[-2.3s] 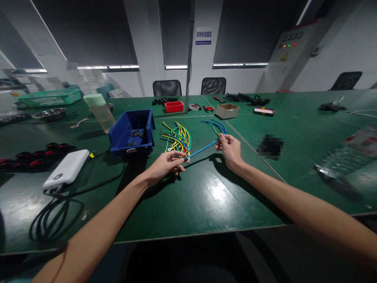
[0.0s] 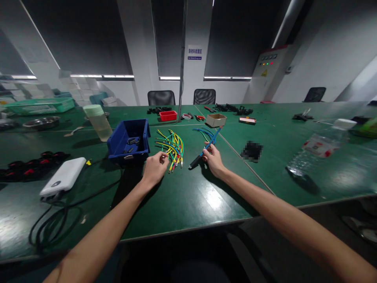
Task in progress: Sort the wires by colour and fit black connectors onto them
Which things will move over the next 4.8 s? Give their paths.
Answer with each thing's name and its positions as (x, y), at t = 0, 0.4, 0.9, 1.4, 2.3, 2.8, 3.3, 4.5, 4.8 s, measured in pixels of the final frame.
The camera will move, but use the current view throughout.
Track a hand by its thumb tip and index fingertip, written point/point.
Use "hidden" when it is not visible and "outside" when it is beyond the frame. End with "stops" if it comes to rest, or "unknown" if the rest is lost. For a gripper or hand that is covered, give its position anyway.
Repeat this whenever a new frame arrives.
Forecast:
blue wire with black connector: (206, 148) (212, 148) (220, 144) (215, 138) (209, 135) (211, 135) (208, 135) (212, 137) (212, 137)
yellow-green wire: hidden hidden hidden hidden (156, 147) (157, 147) (155, 146) (151, 147) (149, 146)
left hand: (169, 160)/(169, 160) (162, 161)/(163, 155) (161, 162)/(164, 158) (161, 159)/(163, 156) (157, 151)/(160, 150) (156, 151)/(159, 148) (153, 148)/(158, 148) (150, 148)/(152, 146) (147, 146)/(149, 145)
right hand: (203, 150)/(204, 144) (209, 150)/(209, 145) (216, 148)/(215, 146) (214, 138)/(214, 140) (209, 137)/(211, 139) (210, 139)/(213, 140) (207, 138)/(207, 138) (197, 151)/(199, 147) (198, 149)/(199, 148)

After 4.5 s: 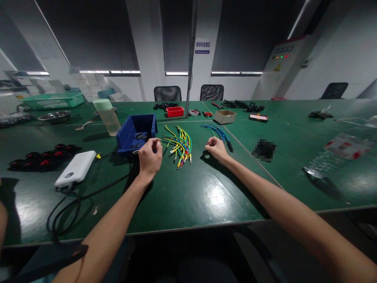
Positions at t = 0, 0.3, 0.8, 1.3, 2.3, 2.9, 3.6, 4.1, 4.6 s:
yellow-green wire: (161, 141) (158, 141) (156, 141) (154, 141) (150, 140) (150, 141) (154, 144) (163, 143) (164, 141)
left hand: (160, 143)/(161, 141) (157, 141)/(158, 139) (151, 138)/(154, 138) (147, 137)/(149, 138) (147, 141)/(149, 140) (147, 141)/(149, 139) (147, 140)/(149, 139) (149, 141)/(151, 139) (149, 139)/(150, 138)
right hand: (206, 148)/(208, 144) (208, 146)/(208, 144) (207, 148)/(208, 148) (207, 148)/(206, 148) (172, 145)/(184, 137) (180, 136)/(183, 140) (204, 145)/(213, 153) (206, 143)/(203, 150) (205, 143)/(206, 156)

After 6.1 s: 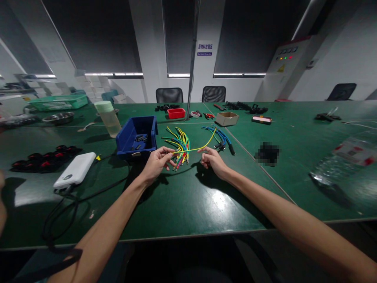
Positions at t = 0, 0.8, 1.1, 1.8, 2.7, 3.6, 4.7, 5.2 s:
yellow-green wire: (195, 149) (203, 152) (204, 152) (206, 151) (210, 147) stops
left hand: (175, 154)/(175, 153) (182, 169)/(185, 164) (180, 169)/(186, 164) (178, 158)/(177, 164) (148, 146)/(144, 145) unknown
right hand: (205, 160)/(198, 153) (201, 149)/(202, 151) (201, 148)/(202, 150) (204, 146)/(205, 151) (207, 145)/(207, 150) (205, 146)/(206, 151) (208, 144)/(207, 151) (209, 143)/(209, 150)

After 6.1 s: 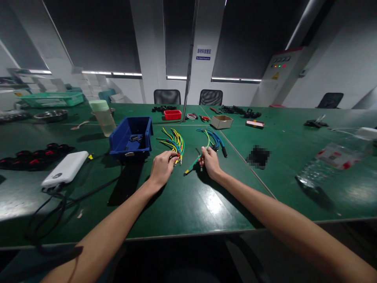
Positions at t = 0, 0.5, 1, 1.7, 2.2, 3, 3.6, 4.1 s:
yellow-green wire: (203, 153) (208, 151) (215, 147) (212, 147) stops
black connector sleeve: (173, 156) (177, 157) (180, 159) stops
left hand: (177, 157)/(179, 156) (181, 158)/(182, 157) (184, 162)/(184, 158) stops
right hand: (202, 147)/(203, 152) (208, 146)/(208, 150) (217, 141)/(216, 146) (212, 142)/(214, 146) (212, 142)/(214, 146) (210, 144)/(212, 148) stops

